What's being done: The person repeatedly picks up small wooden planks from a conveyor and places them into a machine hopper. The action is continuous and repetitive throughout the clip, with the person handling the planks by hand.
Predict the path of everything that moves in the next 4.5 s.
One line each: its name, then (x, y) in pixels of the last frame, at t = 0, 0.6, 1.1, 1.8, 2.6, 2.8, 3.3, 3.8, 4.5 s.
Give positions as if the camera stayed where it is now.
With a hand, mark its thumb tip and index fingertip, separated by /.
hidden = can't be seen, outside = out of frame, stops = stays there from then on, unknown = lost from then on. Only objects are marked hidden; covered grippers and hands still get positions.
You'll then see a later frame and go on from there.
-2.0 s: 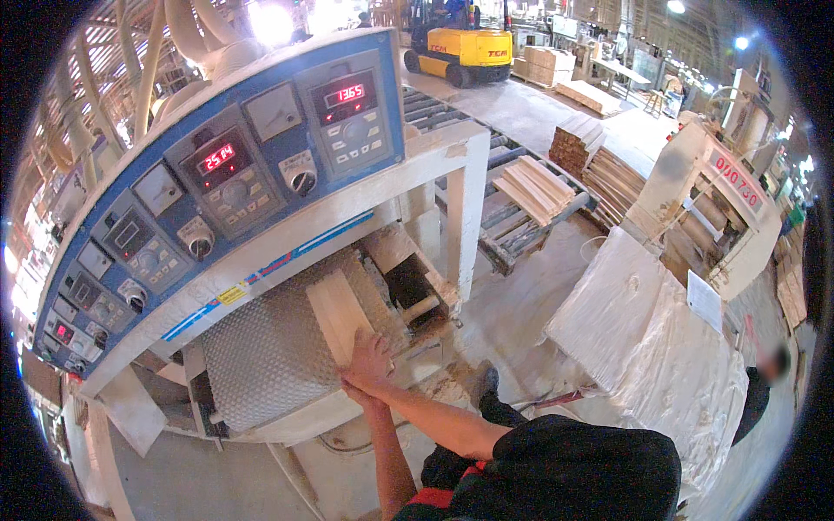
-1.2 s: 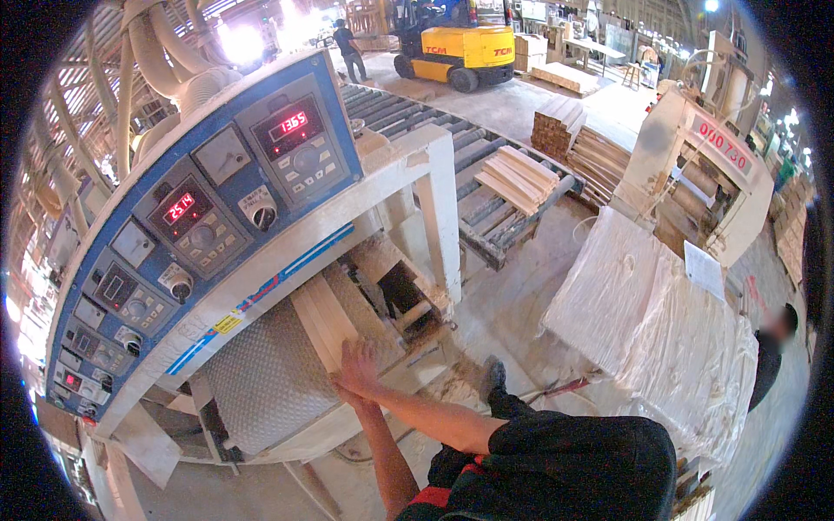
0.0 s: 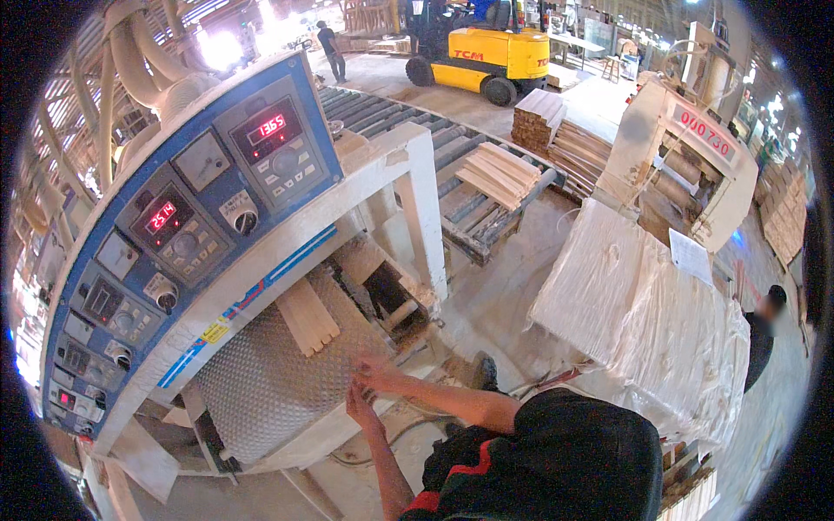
bundle of light wooden planks: (498, 176) (498, 176) (498, 176) (499, 175) (501, 170) (502, 169) (499, 170) (503, 191) (542, 219)
left hand: (355, 387)/(358, 378) (436, 372)/(439, 375) (480, 314)/(478, 311) (482, 306)/(475, 306) (482, 306)/(479, 307) (481, 300)/(479, 301) (478, 294)/(475, 296) (488, 270)/(489, 274) (512, 207)/(525, 202)
right hand: (360, 373)/(364, 360) (480, 321)/(489, 321) (509, 229)/(515, 223) (511, 203)/(527, 190) (515, 196)/(536, 180) (512, 200)/(534, 184) (503, 200)/(517, 177) (508, 226)/(528, 211) (545, 291)/(564, 258)

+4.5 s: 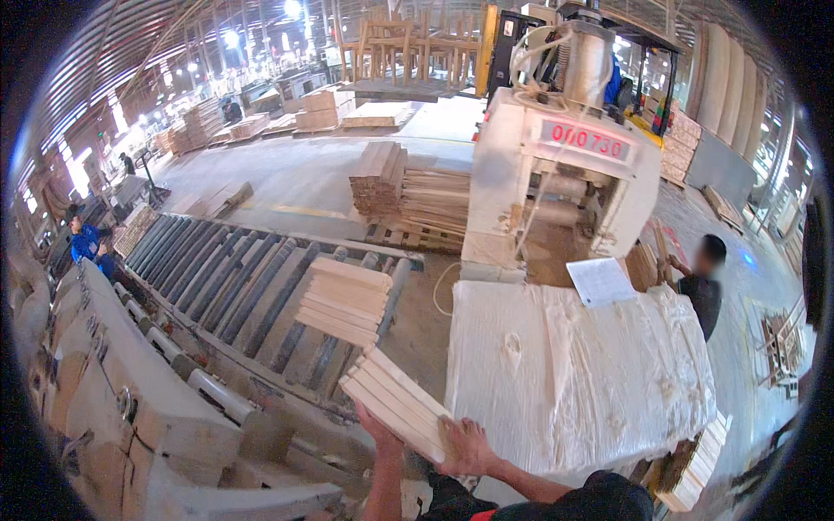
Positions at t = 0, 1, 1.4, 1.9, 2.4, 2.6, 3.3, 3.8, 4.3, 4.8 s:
bundle of light wooden planks: (397, 402) outside outside outside outside outside outside outside stops
left hand: (355, 402)/(371, 377) outside outside outside outside outside outside outside outside (367, 506)/(369, 504)
right hand: (439, 470)/(447, 418) outside outside outside outside outside outside (473, 512)/(471, 502) (428, 477)/(426, 465) (365, 296)/(373, 279)

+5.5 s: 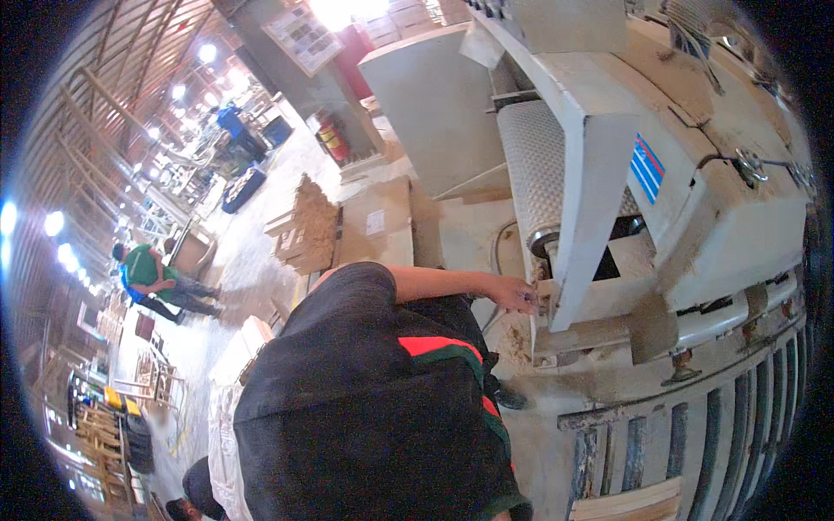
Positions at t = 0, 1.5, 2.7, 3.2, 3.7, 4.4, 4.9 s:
bundle of light wooden planks: hidden (513, 396) (563, 178) (565, 177) (556, 176) (583, 190) hidden
left hand: (534, 314)/(534, 306) (478, 363)/(542, 373) (523, 181)/(537, 197) (531, 178)/(541, 193) (526, 179)/(536, 190) (533, 214)/(542, 221) (525, 235)/(528, 246)
right hand: (647, 479)/(666, 492) (444, 381)/(493, 406) (533, 176)/(558, 196) (544, 197)/(560, 214) (527, 195)/(545, 213) (550, 193)/(569, 205) (559, 187)/(574, 199)

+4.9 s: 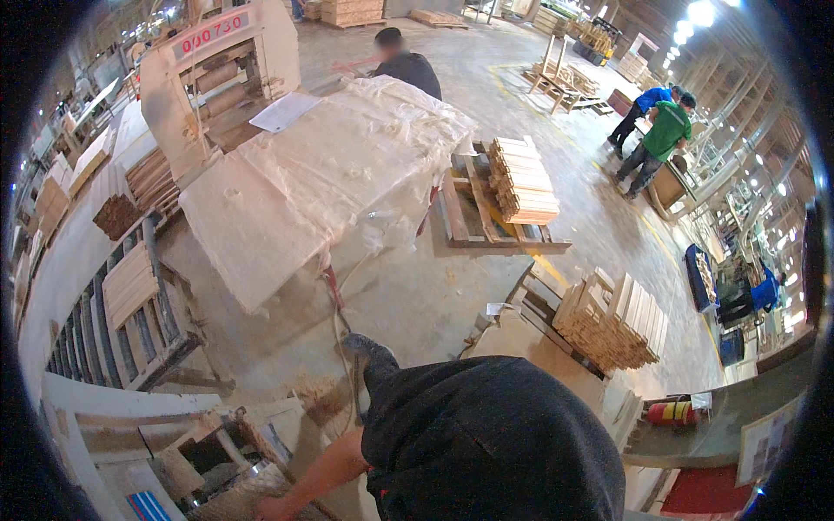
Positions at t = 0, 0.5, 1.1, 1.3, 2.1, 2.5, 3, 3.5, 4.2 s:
left hand: (290, 475)/(288, 467) (292, 474)/(292, 465) (276, 457)/(279, 448) (259, 452)/(261, 445) (221, 396)/(222, 394) (195, 377)/(200, 383) (194, 371)/(204, 379) (195, 363)/(203, 371) (195, 360)/(202, 369)
right hand: outside outside/(276, 518) (317, 372)/(334, 372) (346, 338)/(356, 344) (158, 342)/(163, 336) (154, 301)/(143, 267) (152, 302)/(140, 268) (154, 300)/(140, 270) (163, 306)/(153, 276)

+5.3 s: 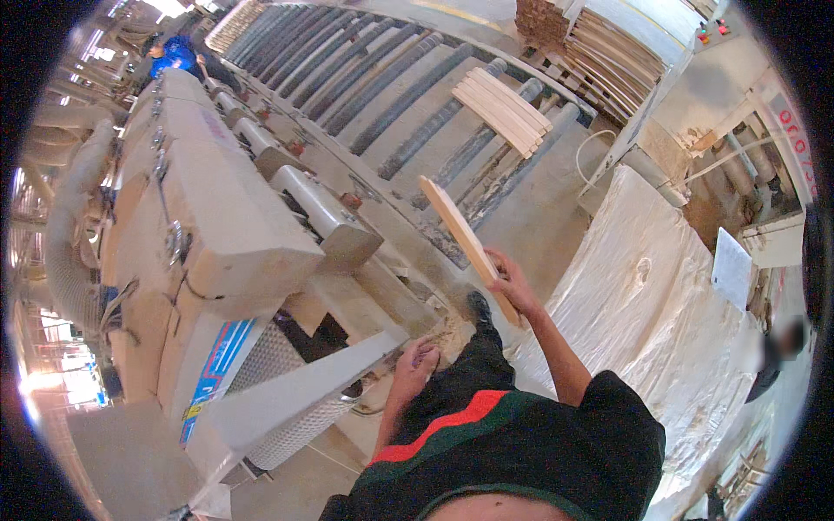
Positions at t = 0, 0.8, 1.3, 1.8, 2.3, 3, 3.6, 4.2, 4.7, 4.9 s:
bundle of light wooden planks: (467, 244) (354, 451) (301, 400) (299, 396) (297, 389) (297, 391) (296, 387) (293, 388) (285, 381) (270, 375)
left hand: (435, 351)/(432, 338) (359, 443)/(378, 428) (322, 439)/(330, 417) (313, 432)/(321, 417) (311, 429)/(316, 414) (309, 433)/(313, 418) (308, 429)/(313, 416) (307, 428)/(311, 416) (315, 427)/(322, 415) (338, 422)/(347, 422)
right hand: (490, 286)/(490, 253) (393, 478)/(377, 435) (311, 429)/(311, 400) (322, 422)/(325, 399) (326, 413)/(324, 395) (321, 411)/(324, 395) (323, 405)/(326, 391) (317, 414)/(319, 395) (329, 418)/(330, 403) (364, 411)/(368, 406)

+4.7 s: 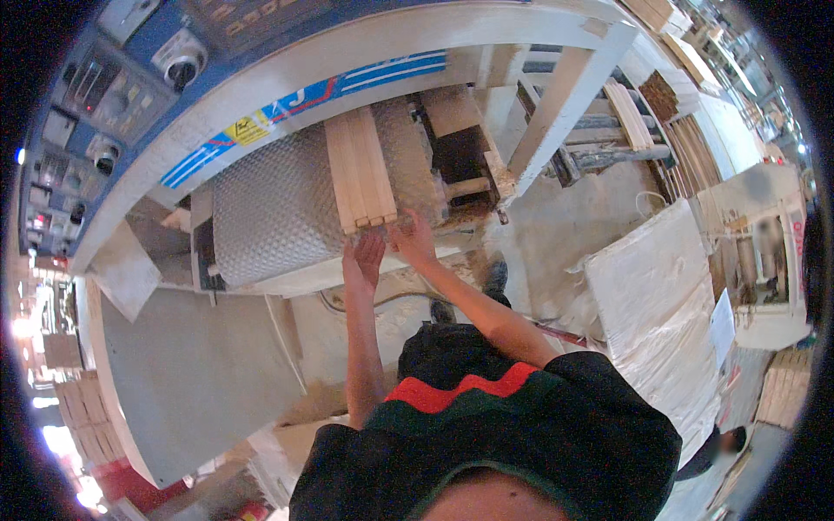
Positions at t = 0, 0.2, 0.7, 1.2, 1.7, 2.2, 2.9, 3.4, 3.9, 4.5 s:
bundle of light wooden planks: (360, 169) (349, 153) (349, 153) (349, 153) (349, 153) (349, 153) hidden hidden hidden hidden
bundle of light wooden planks: (629, 116) (629, 116) (629, 116) (632, 110) (626, 113) (623, 129) (610, 138) (612, 139) (619, 142) (664, 137)
left hand: (352, 240)/(367, 233) (378, 253)/(388, 257) (392, 269)/(398, 274) (467, 226)/(458, 236) (532, 238)/(517, 243) (593, 143)/(583, 144) (603, 139)/(593, 141) (611, 143)/(599, 141) (617, 148)/(606, 146) (653, 160)/(643, 147)
right hand: (391, 229)/(399, 216) (429, 246)/(434, 244) (574, 198)/(587, 193) (621, 141)/(644, 128) (618, 136)/(637, 124) (605, 151)/(629, 143) (624, 162)/(621, 164) (618, 163)/(615, 167) (619, 168)/(615, 169) (644, 190)/(644, 185)

